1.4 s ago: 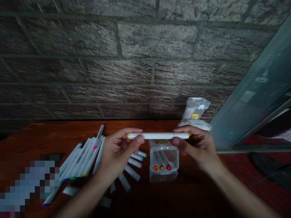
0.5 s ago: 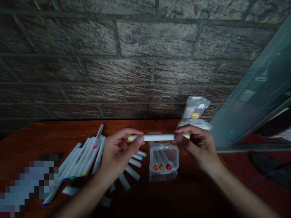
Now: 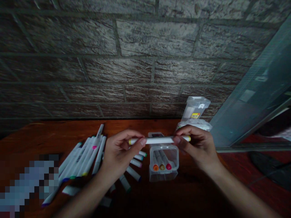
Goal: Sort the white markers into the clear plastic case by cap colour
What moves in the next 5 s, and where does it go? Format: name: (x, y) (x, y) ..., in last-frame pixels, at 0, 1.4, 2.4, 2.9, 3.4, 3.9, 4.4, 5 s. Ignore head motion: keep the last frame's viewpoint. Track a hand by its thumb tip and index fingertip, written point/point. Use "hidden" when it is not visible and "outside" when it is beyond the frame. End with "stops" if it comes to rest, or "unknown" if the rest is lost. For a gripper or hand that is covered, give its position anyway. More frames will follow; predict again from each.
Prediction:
white marker with yellow ends: (160, 140) (159, 132) (158, 129) (158, 129) (158, 130) (159, 135) stops
left hand: (144, 139)/(144, 138) (138, 133)/(139, 128) (130, 129)/(137, 122) (128, 129)/(136, 122) (132, 129)/(138, 125) (144, 138)/(143, 134) stops
right hand: (173, 137)/(176, 139) (180, 132)/(177, 128) (187, 126)/(178, 120) (188, 125)/(177, 119) (184, 128)/(179, 127) (173, 136)/(178, 133) stops

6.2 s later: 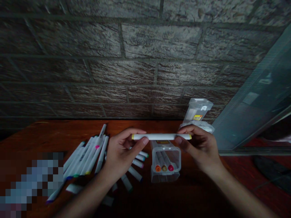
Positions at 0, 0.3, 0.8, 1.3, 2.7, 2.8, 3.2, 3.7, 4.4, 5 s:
white marker with yellow ends: (162, 137) (161, 136) (161, 134) (160, 133) (160, 130) (161, 130) (160, 131) (160, 132) (161, 137) (162, 138)
left hand: (148, 138)/(146, 134) (147, 137)/(146, 134) (142, 134)/(144, 130) (137, 132)/(142, 128) (132, 130)/(141, 124) (133, 130)/(141, 124) (133, 130)/(141, 125) (138, 130)/(142, 125) (148, 139)/(146, 134) (148, 140)/(146, 136)
right hand: (174, 137)/(178, 136) (176, 136)/(177, 134) (179, 134)/(176, 130) (184, 130)/(177, 127) (189, 127)/(178, 123) (190, 126)/(178, 123) (190, 126)/(179, 123) (182, 130)/(177, 125) (173, 138)/(179, 135) (173, 138)/(179, 135)

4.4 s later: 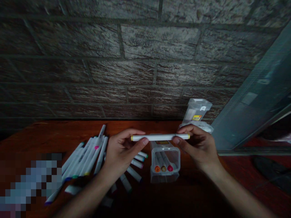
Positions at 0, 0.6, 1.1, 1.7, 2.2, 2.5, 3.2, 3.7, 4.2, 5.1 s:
white marker with yellow ends: (161, 137) (161, 138) (161, 137) (160, 135) (159, 133) stops
left hand: (148, 140)/(146, 135) (147, 140)/(146, 136) (147, 139)/(146, 135) (141, 134)/(142, 129) (137, 132)/(141, 127) (134, 131)/(139, 125) (132, 130)/(139, 123) (131, 130)/(140, 124) (131, 131)/(140, 126) (134, 130)/(140, 126)
right hand: (173, 138)/(178, 136) (173, 138)/(178, 136) (174, 137)/(178, 136) (178, 133)/(177, 131) (183, 131)/(178, 127) (185, 129)/(177, 125) (186, 127)/(177, 124) (186, 127)/(177, 124) (186, 128)/(178, 127) (185, 128)/(179, 135)

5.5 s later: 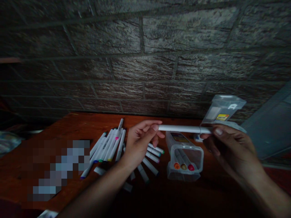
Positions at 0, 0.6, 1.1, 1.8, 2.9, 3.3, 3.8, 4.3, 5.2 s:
white marker with yellow ends: (184, 129) (184, 132) (185, 136) (182, 136) (182, 132) (181, 129) (181, 127) (181, 127) (182, 132)
left hand: (158, 126)/(162, 122) (166, 132)/(163, 127) (171, 138)/(163, 133) (171, 137)/(165, 133) (165, 132)/(165, 127) (158, 126)/(160, 123) (154, 123)/(161, 120) (152, 123)/(161, 121) (164, 130)/(162, 127)
right hand: (212, 128)/(205, 134) (202, 135)/(203, 129) (196, 139)/(203, 135) (195, 138)/(202, 136) (199, 135)/(202, 132) (205, 131)/(200, 128) (213, 126)/(202, 121) (215, 125)/(204, 121) (203, 133)/(203, 131)

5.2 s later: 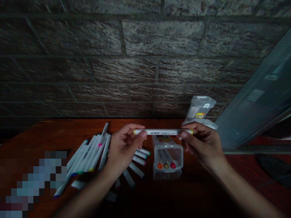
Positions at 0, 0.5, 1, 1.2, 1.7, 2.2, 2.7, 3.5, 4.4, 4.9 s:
left hand: (146, 132)/(145, 129) (152, 139)/(145, 136) (151, 138)/(146, 135) (149, 136)/(145, 132) (151, 138)/(146, 135) (150, 136)/(146, 133) (144, 132)/(145, 128) (138, 127)/(141, 124) (135, 126)/(140, 123) (135, 126)/(140, 123)
right hand: (180, 132)/(181, 130) (175, 137)/(181, 134) (174, 137)/(181, 134) (177, 135)/(181, 133) (176, 138)/(178, 133) (176, 136)/(179, 133) (182, 132)/(181, 130) (188, 127)/(184, 126) (190, 125)/(184, 129) (191, 125)/(185, 128)

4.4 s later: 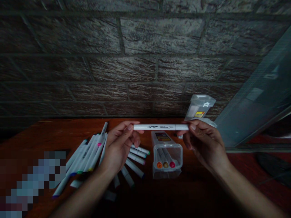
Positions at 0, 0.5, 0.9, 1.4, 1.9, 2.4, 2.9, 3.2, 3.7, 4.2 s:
white marker with yellow ends: (161, 127) (161, 128) (161, 128) (161, 127) (160, 127) (161, 131) (181, 121) (197, 139) (196, 143) (194, 144)
left hand: (134, 125)/(139, 122) (134, 126)/(139, 123) (134, 126)/(139, 123) (134, 126)/(139, 123) (134, 127)/(138, 123) (155, 138)/(154, 126) (188, 125)/(192, 110) (201, 143)/(206, 135) (199, 146)/(203, 138) (197, 145)/(202, 139)
right hand: (189, 124)/(184, 128) (190, 124)/(184, 127) (191, 124)/(184, 127) (190, 124)/(185, 126) (182, 127)/(180, 125) (174, 134)/(174, 126) (179, 129)/(181, 127) (178, 131)/(181, 129) stops

